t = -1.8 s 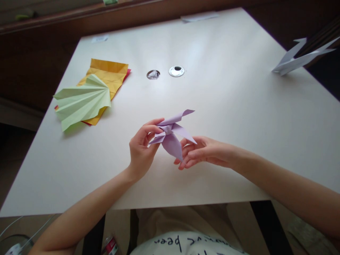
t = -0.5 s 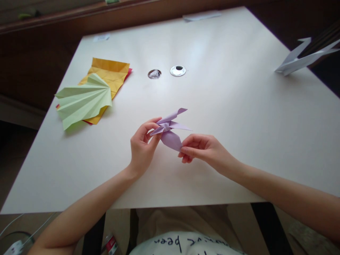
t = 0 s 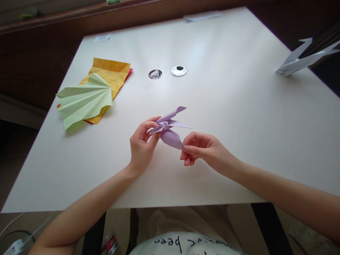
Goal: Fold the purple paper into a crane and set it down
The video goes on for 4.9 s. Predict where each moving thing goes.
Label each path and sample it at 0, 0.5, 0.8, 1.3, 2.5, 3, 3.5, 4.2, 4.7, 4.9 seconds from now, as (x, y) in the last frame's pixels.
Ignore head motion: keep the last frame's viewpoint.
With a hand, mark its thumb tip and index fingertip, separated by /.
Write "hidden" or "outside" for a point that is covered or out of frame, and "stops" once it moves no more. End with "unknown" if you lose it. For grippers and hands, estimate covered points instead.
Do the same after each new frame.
purple paper crane: (168, 128) (168, 129) (172, 134) (173, 136) (170, 128) (173, 132) (172, 131) (175, 134) stops
left hand: (162, 129)/(161, 127) (162, 130)/(161, 129) (165, 138)/(163, 135) (164, 140)/(163, 136) (165, 131)/(165, 127) (168, 130)/(170, 127) (167, 129)/(168, 125) (169, 138)/(168, 135) (167, 141)/(167, 137) (167, 140)/(167, 137)
right hand: (183, 147)/(185, 149) (184, 144)/(186, 149) (182, 151)/(185, 155) (180, 152)/(183, 169) (192, 147)/(185, 150) (192, 144)/(187, 145) (189, 141)/(188, 141) (185, 137)/(187, 145) (182, 145)/(179, 145) (182, 144)/(180, 141)

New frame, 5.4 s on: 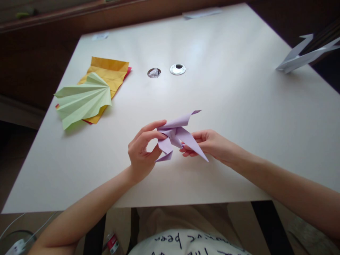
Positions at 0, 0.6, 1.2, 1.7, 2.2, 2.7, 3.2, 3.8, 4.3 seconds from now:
purple paper crane: (175, 135) (171, 129) (175, 130) (177, 131) (176, 127) (175, 128) (176, 130) (178, 132) (180, 137)
left hand: (166, 142)/(166, 139) (164, 132)/(163, 131) (168, 128)/(171, 128) (177, 146)/(175, 131) (176, 139)/(171, 131) (174, 139)/(170, 131) (175, 140)/(171, 133) (174, 134)/(172, 136) (175, 135)/(174, 140)
right hand: (183, 146)/(180, 146) (192, 140)/(184, 140) (197, 136)/(189, 137) (201, 132)/(194, 133) (199, 132)/(193, 131) (193, 134)/(190, 131) (192, 138)/(187, 138) (198, 138)/(191, 143) (198, 142)/(191, 147)

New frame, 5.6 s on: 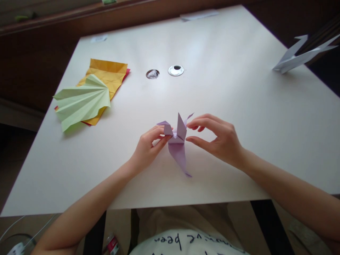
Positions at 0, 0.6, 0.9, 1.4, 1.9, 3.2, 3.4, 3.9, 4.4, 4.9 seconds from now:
purple paper crane: (177, 140) (177, 135) (177, 134) (178, 133) (178, 134) (173, 138) (174, 139) (177, 138) stops
left hand: (169, 137)/(174, 136) (168, 136)/(171, 135) (168, 133)/(170, 131) (166, 137)/(166, 137) (166, 138)/(167, 136) (168, 134)/(161, 134) (170, 136)/(164, 131) (168, 140)/(169, 139) (167, 138)/(167, 138) (167, 136)/(166, 137)
right hand: (188, 137)/(188, 130) (187, 134)/(186, 136) (188, 132)/(187, 134) (188, 132)/(188, 133) (187, 133)/(188, 133) (185, 148)/(192, 144) (186, 143)/(189, 142) (188, 138)/(187, 141) (188, 138)/(191, 142) (188, 135)/(191, 139)

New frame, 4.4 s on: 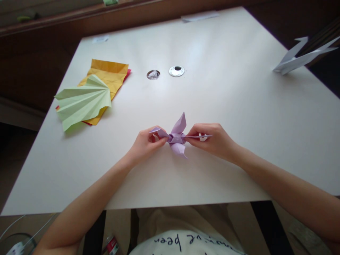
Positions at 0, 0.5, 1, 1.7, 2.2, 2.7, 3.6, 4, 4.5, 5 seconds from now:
left hand: (167, 138)/(167, 138) (168, 137)/(166, 137) (168, 137)/(166, 137) (165, 139)/(170, 138) (165, 136)/(169, 137) (166, 137)/(170, 138) (166, 138)/(171, 139) (160, 133)/(158, 150) (160, 134)/(167, 142) (168, 138)/(171, 136)
right hand: (188, 138)/(191, 142) (188, 136)/(191, 140) (190, 134)/(189, 137) (189, 131)/(190, 126) (190, 133)/(185, 136) (190, 134)/(185, 137) (195, 130)/(193, 131) (195, 137)/(188, 138) (189, 135)/(189, 138) (192, 132)/(189, 136)

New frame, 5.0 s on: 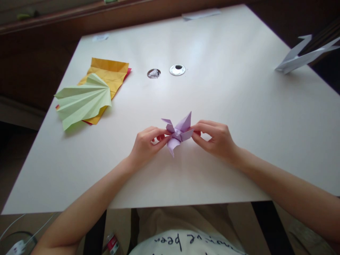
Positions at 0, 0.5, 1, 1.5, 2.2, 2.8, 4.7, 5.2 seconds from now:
purple paper crane: (177, 134) (176, 134) (177, 135) (177, 136) (177, 136) (174, 129) (303, 55) (291, 60)
left hand: (169, 138)/(172, 135) (168, 137)/(172, 136) (168, 137)/(172, 137) (168, 137)/(164, 137) (168, 135)/(169, 134) (166, 129)/(167, 127) (161, 128)/(162, 126) (161, 128)/(163, 125)
right hand: (193, 131)/(190, 136) (190, 134)/(186, 136) (191, 135)/(187, 138) (193, 133)/(190, 138) (191, 135)/(189, 137) (190, 131)/(191, 133) (321, 61)/(318, 59) (284, 72)/(294, 65)

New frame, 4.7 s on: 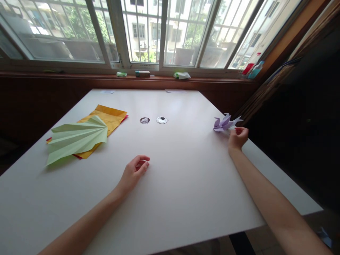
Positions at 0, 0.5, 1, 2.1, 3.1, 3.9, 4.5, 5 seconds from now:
light green creased paper sheet: (79, 138) (79, 138) (79, 138) (77, 138) (152, 147) (152, 168) (152, 168) (153, 165)
left hand: (148, 162)/(149, 161) (149, 163)/(150, 160) (149, 163)/(150, 161) (105, 144)/(102, 131) (146, 172)/(158, 165) (153, 176)/(157, 159) unknown
right hand: (233, 127)/(232, 126) (221, 130)/(224, 127) unknown

